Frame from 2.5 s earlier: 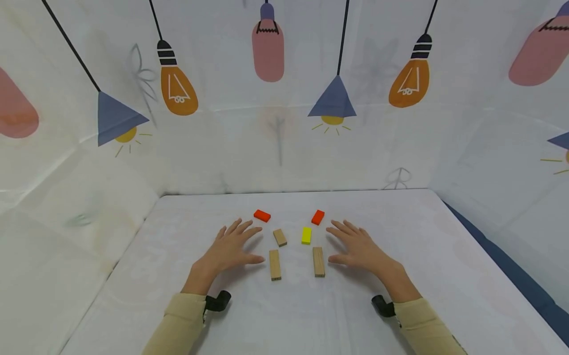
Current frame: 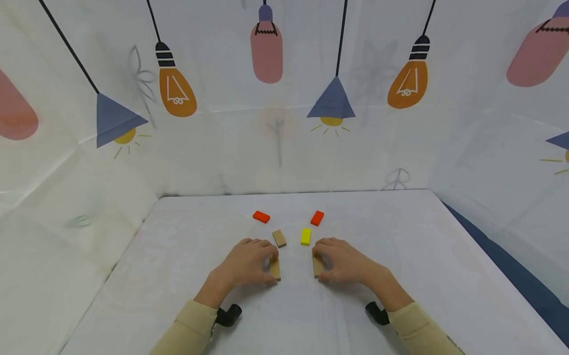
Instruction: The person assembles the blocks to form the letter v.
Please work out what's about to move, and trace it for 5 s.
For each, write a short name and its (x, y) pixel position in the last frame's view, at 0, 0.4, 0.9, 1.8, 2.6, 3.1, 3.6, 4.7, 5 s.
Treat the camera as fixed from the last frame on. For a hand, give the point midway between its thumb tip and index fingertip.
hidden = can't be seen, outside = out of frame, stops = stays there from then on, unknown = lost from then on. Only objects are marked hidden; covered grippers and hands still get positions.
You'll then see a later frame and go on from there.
long wooden block: (276, 267) (280, 265) (285, 265) stops
left hand: (276, 276) (281, 272) (287, 273) stops

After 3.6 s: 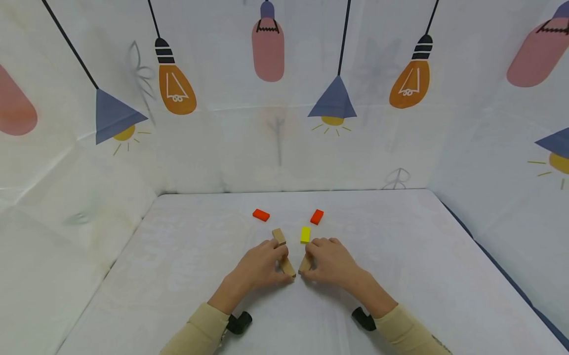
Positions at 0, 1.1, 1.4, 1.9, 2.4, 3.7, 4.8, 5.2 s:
left hand: (289, 275) (289, 274) (289, 275) (290, 273) (290, 274) (292, 277) (302, 289) (302, 297)
right hand: (307, 270) (306, 273) (306, 272) (306, 272) (306, 273) (311, 260) (310, 247) (310, 245)

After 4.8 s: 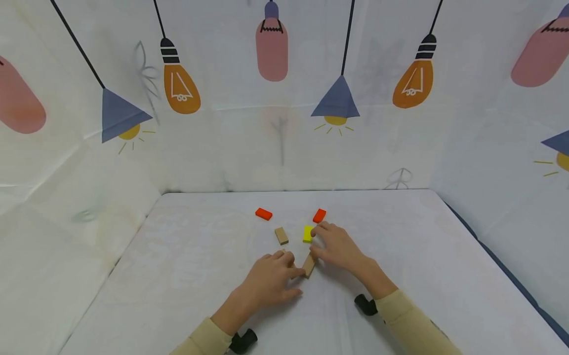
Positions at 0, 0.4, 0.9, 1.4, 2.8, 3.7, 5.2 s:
yellow block: (308, 234) (308, 234) (308, 234) (308, 235) (312, 235) (319, 238) (319, 242)

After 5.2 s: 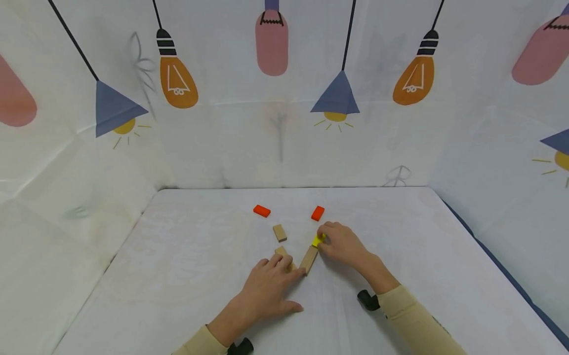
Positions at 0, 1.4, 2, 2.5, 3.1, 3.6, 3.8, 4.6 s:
right hand: (321, 246) (320, 246) (320, 247) (320, 246) (321, 246) (320, 235) (320, 231) (321, 223)

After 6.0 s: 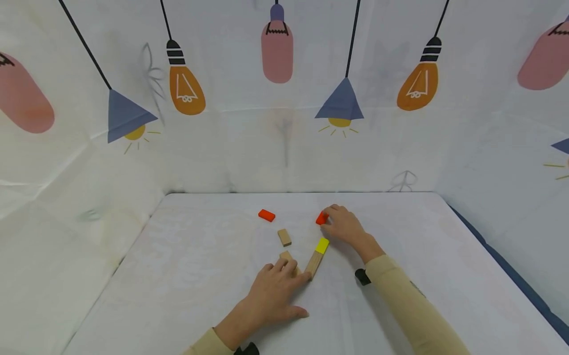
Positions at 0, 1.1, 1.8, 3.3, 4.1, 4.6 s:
red block: (322, 218) (322, 218) (322, 217) (326, 225) (327, 230) (328, 231)
right hand: (325, 223) (325, 224) (326, 223) (330, 230) (332, 236) (333, 237)

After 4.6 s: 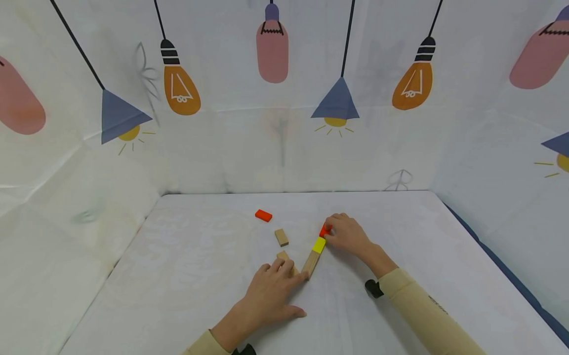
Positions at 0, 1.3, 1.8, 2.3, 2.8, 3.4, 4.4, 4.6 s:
left hand: (309, 300) (309, 300) (309, 299) (309, 299) (310, 299) (304, 289) (295, 261) (297, 254)

